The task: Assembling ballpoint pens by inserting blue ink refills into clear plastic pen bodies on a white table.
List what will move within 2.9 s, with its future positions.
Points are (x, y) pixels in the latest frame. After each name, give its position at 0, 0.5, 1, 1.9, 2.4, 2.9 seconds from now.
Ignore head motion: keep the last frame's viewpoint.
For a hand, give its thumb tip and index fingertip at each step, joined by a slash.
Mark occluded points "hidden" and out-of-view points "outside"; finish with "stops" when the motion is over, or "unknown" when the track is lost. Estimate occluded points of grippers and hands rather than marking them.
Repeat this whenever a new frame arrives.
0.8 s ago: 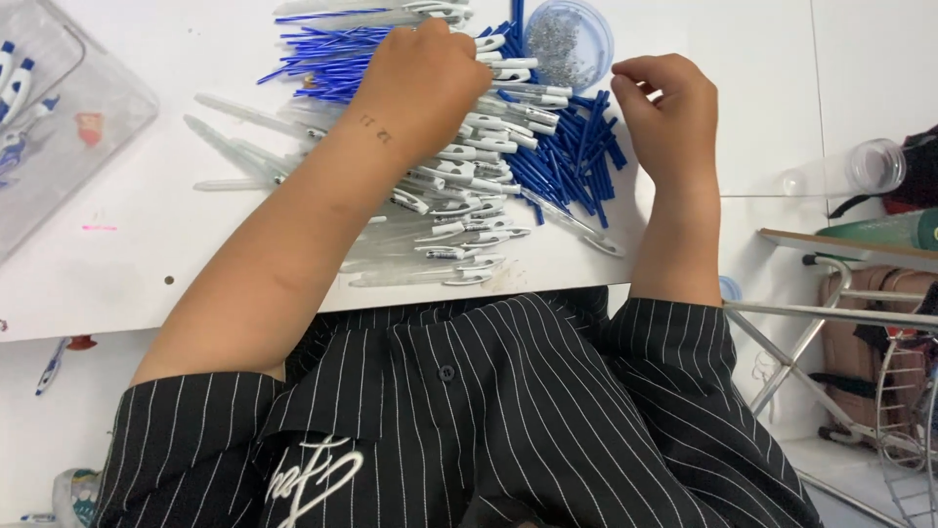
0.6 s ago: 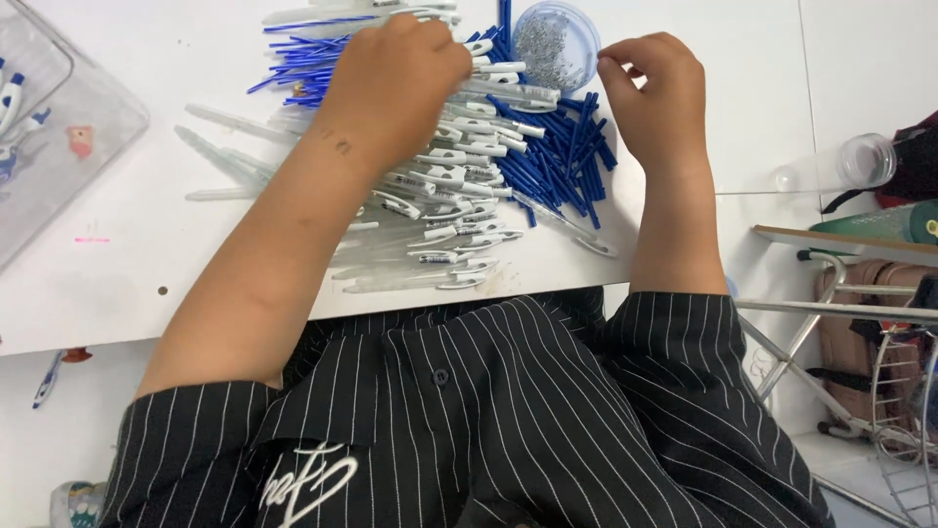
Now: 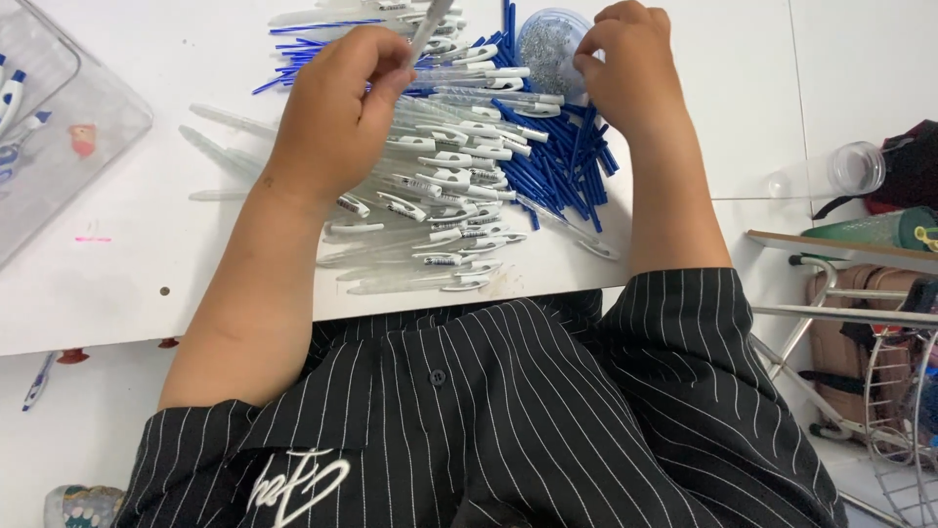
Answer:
clear pen barrel with white clip: (425, 32) (461, 65) (461, 67) (329, 15) (314, 5) (421, 19)
small metal spring: hidden (578, 24) (522, 45) hidden hidden hidden
left hand: (402, 72)/(408, 63) (421, 92)/(432, 89) (416, 91)/(427, 85) (325, 23)/(330, 34) (305, 10)/(315, 19) (382, 54)/(400, 38)
right hand: (581, 57)/(579, 60) (597, 28)/(585, 24) (543, 41)/(526, 51) (361, 69)/(341, 74) (363, 56)/(363, 61) outside

